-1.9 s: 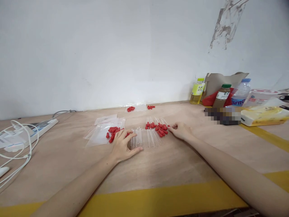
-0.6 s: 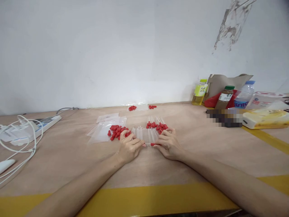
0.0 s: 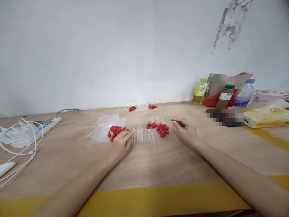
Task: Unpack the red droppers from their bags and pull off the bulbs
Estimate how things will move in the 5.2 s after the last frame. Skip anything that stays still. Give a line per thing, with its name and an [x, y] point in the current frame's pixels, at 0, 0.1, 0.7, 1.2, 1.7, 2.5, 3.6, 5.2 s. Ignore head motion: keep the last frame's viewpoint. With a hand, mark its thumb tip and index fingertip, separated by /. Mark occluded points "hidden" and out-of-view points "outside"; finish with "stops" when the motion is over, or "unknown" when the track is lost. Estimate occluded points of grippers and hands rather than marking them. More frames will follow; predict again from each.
red rubber dropper bulb: [174, 121] [173, 122] [166, 129] hidden hidden hidden hidden hidden
clear glass dropper tube: [135, 133] [137, 128] [146, 132] hidden hidden hidden hidden hidden
red rubber dropper bulb: hidden hidden hidden hidden hidden [160, 139] [172, 123] hidden
clear glass dropper tube: hidden hidden hidden hidden hidden [152, 140] [140, 123] hidden
left hand: [133, 136]/[136, 133] [134, 134]/[138, 129] [145, 136]/[149, 135] [149, 144]/[149, 138] [147, 136]/[148, 135] [151, 140]/[152, 140] [137, 129]/[141, 125] [148, 144]/[149, 133]
right hand: [174, 123]/[172, 122] [174, 124]/[171, 122] [166, 129]/[167, 129] [169, 125]/[169, 126] [169, 123]/[170, 127] [158, 142]/[158, 139] [173, 125]/[169, 123] [166, 120]/[170, 124]

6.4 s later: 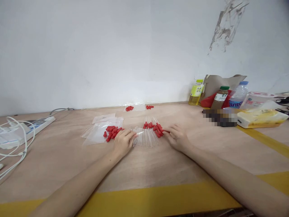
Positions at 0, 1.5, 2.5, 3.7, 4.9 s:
red rubber dropper bulb: hidden hidden [160, 134] [171, 123] hidden
clear glass dropper tube: hidden hidden [149, 135] [137, 128] hidden
left hand: [138, 134]/[138, 135] [148, 146]/[147, 132] [142, 136]/[140, 125] [135, 132]/[140, 128] [150, 147]/[150, 129]
right hand: [165, 131]/[162, 131] [159, 122]/[162, 125] [162, 134]/[159, 131] [172, 125]/[170, 122] [165, 125]/[165, 125]

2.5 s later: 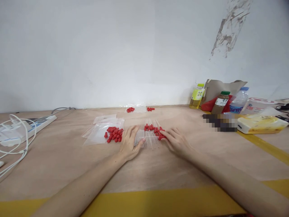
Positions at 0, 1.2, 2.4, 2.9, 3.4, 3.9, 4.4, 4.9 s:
red rubber dropper bulb: [161, 137] [172, 126] hidden hidden hidden hidden hidden hidden
clear glass dropper tube: [150, 137] [138, 130] hidden hidden hidden hidden hidden hidden
red rubber dropper bulb: hidden hidden hidden hidden [163, 119] [155, 145] [152, 155] [154, 154]
clear glass dropper tube: hidden hidden hidden hidden [163, 111] [148, 146] [145, 155] [146, 155]
left hand: [144, 139]/[142, 127] [136, 134]/[141, 130] [151, 149]/[151, 132] [150, 150]/[148, 133] [137, 132]/[138, 126] [145, 149]/[147, 144] [142, 154]/[143, 155] [142, 155]/[145, 156]
right hand: [163, 137]/[160, 133] [173, 128]/[170, 125] [166, 128]/[166, 128] [161, 126]/[164, 129] [163, 113]/[162, 117] [155, 147]/[152, 145] [154, 155]/[153, 156] [156, 154]/[155, 156]

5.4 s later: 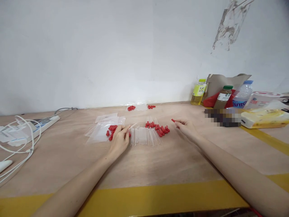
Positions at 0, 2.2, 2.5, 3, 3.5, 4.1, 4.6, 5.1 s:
red rubber dropper bulb: hidden [158, 117] [159, 132] [156, 144] [155, 148] [171, 125] hidden hidden
clear glass dropper tube: hidden [156, 109] [153, 120] [147, 145] [146, 148] [131, 132] [144, 128] hidden
left hand: [128, 131]/[132, 127] [132, 137]/[134, 135] [134, 137]/[133, 126] [141, 146]/[143, 146] [139, 148]/[142, 149] [126, 136]/[130, 135] [141, 132]/[142, 134] [153, 140]/[151, 138]
right hand: [174, 122]/[172, 121] [153, 108]/[155, 112] [156, 131]/[155, 132] [154, 146]/[153, 145] [156, 151]/[157, 150] [170, 128]/[168, 129] [168, 121]/[170, 120] [160, 121]/[163, 123]

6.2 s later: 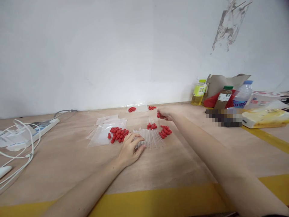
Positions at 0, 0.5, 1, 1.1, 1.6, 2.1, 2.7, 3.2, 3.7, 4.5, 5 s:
red rubber dropper bulb: [159, 115] [161, 148] [159, 151] [159, 152] [160, 155] [174, 124] hidden hidden hidden hidden hidden
clear glass dropper tube: hidden [153, 148] [151, 152] [151, 152] [153, 154] [136, 131] hidden hidden hidden hidden hidden
red rubber dropper bulb: hidden hidden hidden hidden hidden hidden hidden hidden [154, 126] [157, 147] [157, 149]
left hand: [144, 145]/[145, 141] [146, 147]/[149, 142] [148, 152]/[149, 151] [148, 152]/[149, 152] [147, 154]/[149, 154] [134, 134]/[137, 131] [145, 144]/[141, 136] [139, 151]/[141, 137] [138, 149]/[139, 136] [148, 149]/[151, 146] [146, 150]/[148, 150]
right hand: [155, 110]/[157, 113] [157, 150]/[155, 149] [157, 153]/[160, 151] [157, 154]/[161, 152] [161, 157]/[162, 156] [175, 126]/[173, 124] [160, 122]/[162, 122] [158, 122]/[160, 124] [151, 124]/[153, 123] [161, 146]/[158, 145] [162, 148]/[160, 151]

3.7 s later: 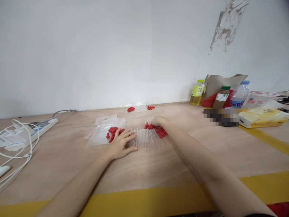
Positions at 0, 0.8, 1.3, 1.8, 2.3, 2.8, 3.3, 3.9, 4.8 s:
red rubber dropper bulb: [152, 126] [155, 146] [155, 149] [165, 131] hidden hidden hidden hidden hidden
clear glass dropper tube: hidden [149, 147] [148, 149] [132, 130] [137, 134] hidden hidden hidden hidden
red rubber dropper bulb: hidden hidden hidden hidden hidden hidden [151, 126] [158, 132] [155, 148]
clear glass dropper tube: hidden hidden hidden hidden hidden hidden hidden [148, 131] [147, 148]
left hand: [136, 149]/[138, 136] [146, 149]/[149, 145] [144, 149]/[147, 149] [130, 135]/[133, 131] [135, 137]/[139, 134] [137, 139]/[139, 135] [129, 134]/[133, 131] [133, 138]/[132, 127] [142, 149]/[144, 150]
right hand: [150, 124]/[152, 123] [159, 145]/[156, 145] [160, 147]/[158, 150] [169, 136]/[163, 132] [160, 119]/[161, 120] [156, 123]/[159, 124] [150, 126]/[151, 125] [159, 131]/[156, 130] [156, 147]/[157, 148]

